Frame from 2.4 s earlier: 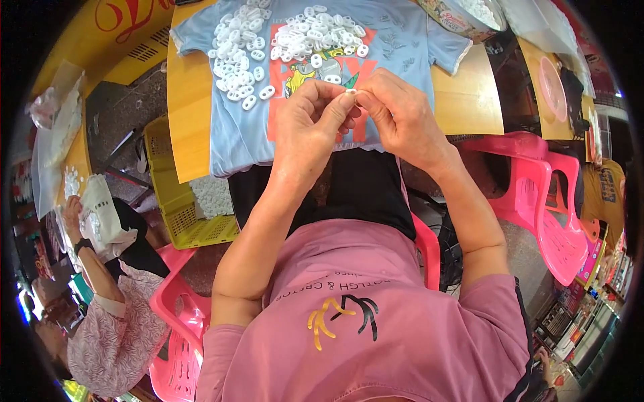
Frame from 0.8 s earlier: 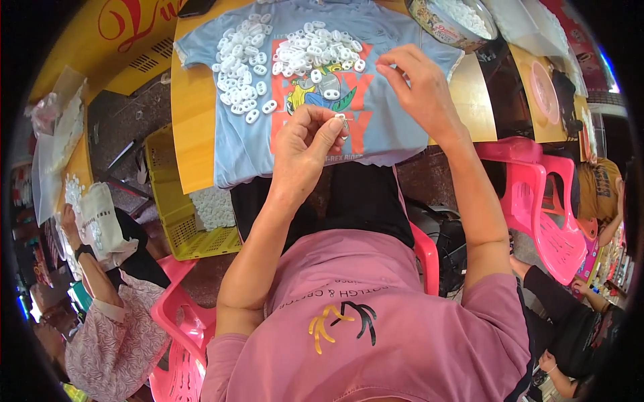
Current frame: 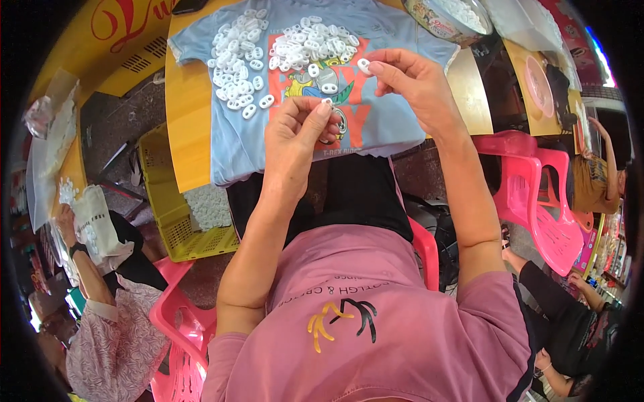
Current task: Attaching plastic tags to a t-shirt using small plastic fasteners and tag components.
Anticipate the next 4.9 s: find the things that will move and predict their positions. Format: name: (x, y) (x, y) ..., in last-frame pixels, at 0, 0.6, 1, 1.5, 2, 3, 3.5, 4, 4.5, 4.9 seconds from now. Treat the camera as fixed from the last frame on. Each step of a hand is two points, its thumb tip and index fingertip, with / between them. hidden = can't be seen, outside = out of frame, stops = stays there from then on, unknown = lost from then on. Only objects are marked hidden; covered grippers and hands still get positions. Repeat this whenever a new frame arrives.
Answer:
small white plastic insert: (327, 102) (340, 90) (336, 87) (337, 88) (334, 87) (337, 88) (335, 89) (339, 90) (343, 93) (320, 125)
white oval two-hole plastic shell: (364, 66) (361, 80) (355, 82) (355, 74) (353, 78) (353, 82) (351, 81) (348, 85) (348, 89) (319, 123)
left hand: (326, 103)/(327, 108) (339, 93)/(337, 95) (335, 90)/(336, 93) (336, 92)/(336, 95) (334, 91)/(333, 95) (335, 93)/(334, 96) (334, 92)/(333, 98) (339, 94)/(339, 98) (342, 100)/(337, 93) (311, 129)/(344, 114)
right hand: (376, 66)/(367, 59) (379, 85)/(368, 72) (369, 87)/(362, 71) (368, 81)/(364, 63) (366, 84)/(361, 68) (370, 86)/(357, 74) (364, 89)/(360, 73) (360, 96)/(357, 81) (362, 98)/(357, 71) (344, 123)/(337, 74)

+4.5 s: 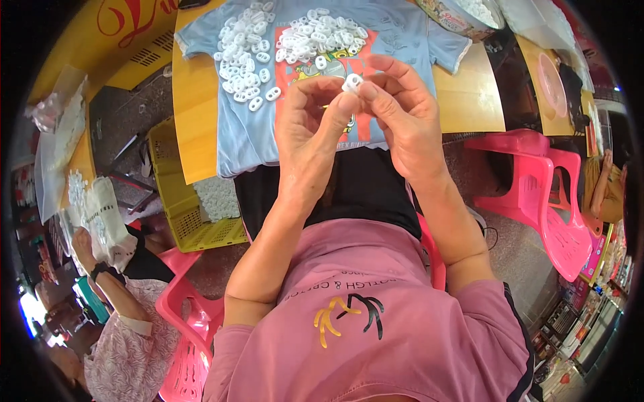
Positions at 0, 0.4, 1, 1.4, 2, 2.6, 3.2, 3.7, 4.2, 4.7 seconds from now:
small white plastic insert: (348, 86) (324, 119) (278, 136) (168, 202) hidden hidden hidden hidden hidden hidden
white oval two-hole plastic shell: (354, 82) (326, 116) (279, 135) (168, 202) hidden hidden hidden hidden hidden hidden
small white plastic insert: hidden hidden hidden hidden hidden hidden hidden hidden (331, 47) (342, 63)
left hand: (347, 93)/(342, 86) (315, 122)/(350, 108) (274, 139)/(292, 116) (168, 202)/(166, 189) (234, 188)/(233, 177) (241, 163)/(238, 152) (269, 150)/(269, 140) (282, 147)/(282, 135) (318, 70)/(314, 60) (342, 67)/(341, 66)
right hand: (368, 91)/(363, 64) (348, 117)/(343, 67) (332, 123)/(322, 83) (368, 67)/(368, 58) (333, 51)/(331, 43) (330, 47)/(333, 39) (349, 50)/(344, 42) (334, 52)/(333, 42) (348, 46)/(339, 48) (361, 65)/(349, 67)

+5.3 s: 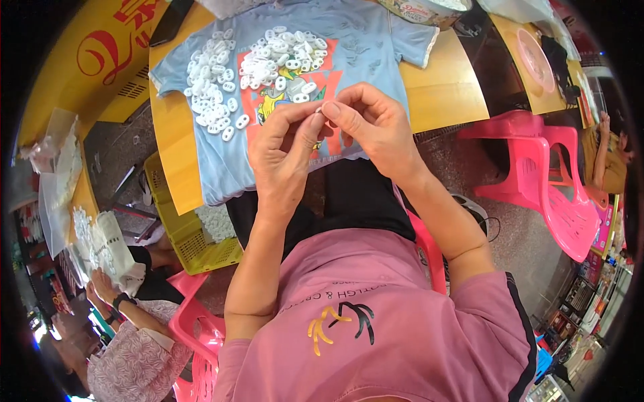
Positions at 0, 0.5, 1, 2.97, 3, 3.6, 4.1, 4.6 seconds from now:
small white plastic insert: (320, 111) (347, 121) (346, 128) (320, 95) (320, 96) (315, 97) (307, 100) (316, 103)
left hand: (319, 120)/(320, 108) (342, 125)/(341, 122) (343, 133)/(341, 129) (317, 101)/(318, 97) (317, 101)/(318, 98) (316, 103)/(315, 101) (305, 105)/(307, 104) (314, 107)/(316, 109)
right hand: (334, 108)/(331, 112) (370, 108)/(372, 103) (363, 69)/(361, 62) (341, 83)/(329, 84) (341, 83)/(328, 84) (333, 88)/(325, 87) (325, 96)/(318, 90) (334, 101)/(333, 97)

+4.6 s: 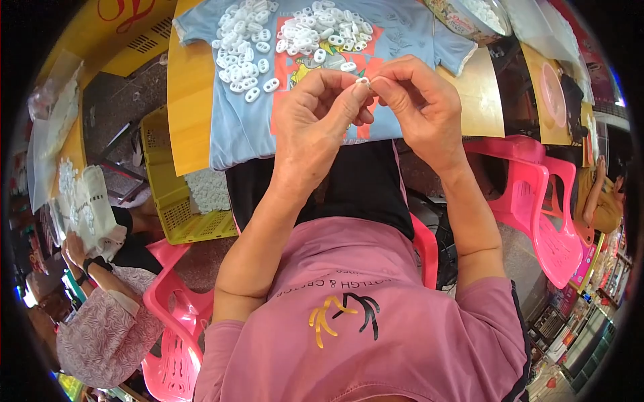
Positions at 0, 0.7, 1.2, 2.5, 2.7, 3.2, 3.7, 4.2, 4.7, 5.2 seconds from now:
small white plastic insert: (362, 81) (358, 103) (326, 102) (337, 83) (340, 83) (345, 83) (345, 82) (318, 121) (284, 136) (166, 194)
white oval two-hole plastic shell: (348, 66) (348, 66) (348, 66) (361, 74) (365, 74) (358, 79) (348, 79) (319, 116) (283, 135) (166, 194)
left hand: (363, 85)/(360, 88) (360, 109)/(353, 108) (322, 107)/(323, 107) (337, 87)/(335, 88) (339, 86)/(337, 88) (346, 86)/(342, 89) (344, 87)/(342, 88) (316, 118)/(348, 102) (284, 146)/(315, 123) (176, 195)/(169, 181)
right hand: (379, 84)/(379, 80) (372, 107)/(373, 101) (353, 84)/(349, 77) (380, 76)/(364, 59) (383, 79)/(368, 61) (375, 85)/(364, 68) (364, 87)/(356, 72) (340, 112)/(327, 62) (303, 140)/(293, 68) (413, 46)/(414, 42)

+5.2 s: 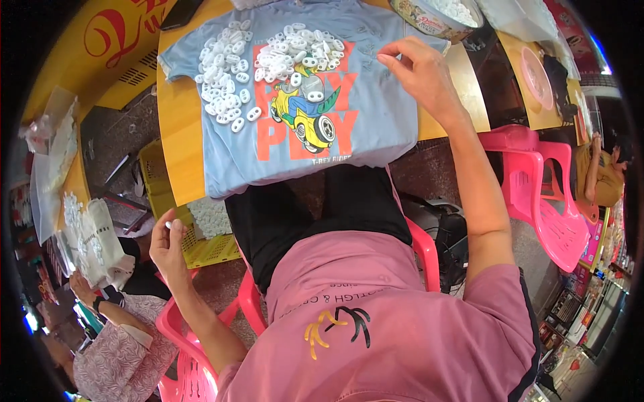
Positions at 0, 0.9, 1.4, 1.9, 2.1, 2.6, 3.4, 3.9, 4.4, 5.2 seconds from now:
small white plastic insert: hidden hidden hidden hidden hidden (343, 89) (333, 98) (338, 104) (343, 93) (356, 91)
left hand: (179, 225)/(171, 211) (257, 181)/(255, 169) (309, 100)/(308, 92) (321, 65)/(317, 61) (318, 64)/(314, 61) (337, 89)/(338, 83) (336, 103)/(330, 85) (337, 109)/(328, 80) (339, 98)/(336, 94) (350, 90)/(351, 93)
right hand: (385, 56)/(386, 51) (381, 45)/(381, 40) (369, 80)/(370, 74) (355, 97)/(359, 92) (358, 97)/(361, 91) (361, 93)/(354, 78) (351, 113)/(346, 100) (352, 108)/(348, 97) (360, 99)/(352, 90) (373, 85)/(364, 85)

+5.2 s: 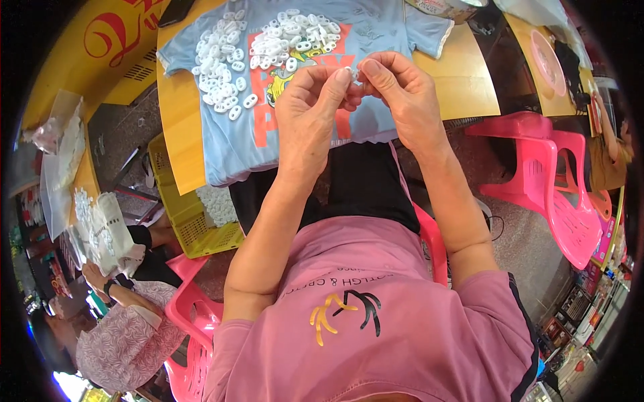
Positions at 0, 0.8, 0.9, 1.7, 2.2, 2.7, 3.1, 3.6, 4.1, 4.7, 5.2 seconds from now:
small white plastic insert: (351, 72) (350, 77) (350, 76) (340, 82) (338, 84) (337, 98) (337, 98) (325, 116) (292, 118) (294, 98) (292, 93)
white oval two-hole plastic shell: (311, 79) (311, 79) (311, 79) (311, 79) (311, 79) (311, 79) (311, 79) (311, 79) (311, 79) (314, 80) (298, 95)
left hand: (344, 71)/(347, 75) (346, 77)/(346, 81) (345, 77)/(345, 82) (335, 84)/(335, 88) (337, 87)/(335, 89) (336, 102)/(335, 104) (333, 103)/(332, 105) (321, 121)/(320, 119) (287, 121)/(290, 120) (289, 102)/(293, 99) (284, 96)/(291, 91)
right hand: (369, 65)/(360, 66) (364, 68)/(354, 71) (361, 70)/(353, 73) (356, 82)/(357, 75) (347, 86)/(351, 83) (349, 98)/(356, 90) (348, 97)/(349, 100) (332, 115)/(336, 114) (323, 73)/(319, 63) (321, 71)/(310, 67) (325, 91)/(317, 77)

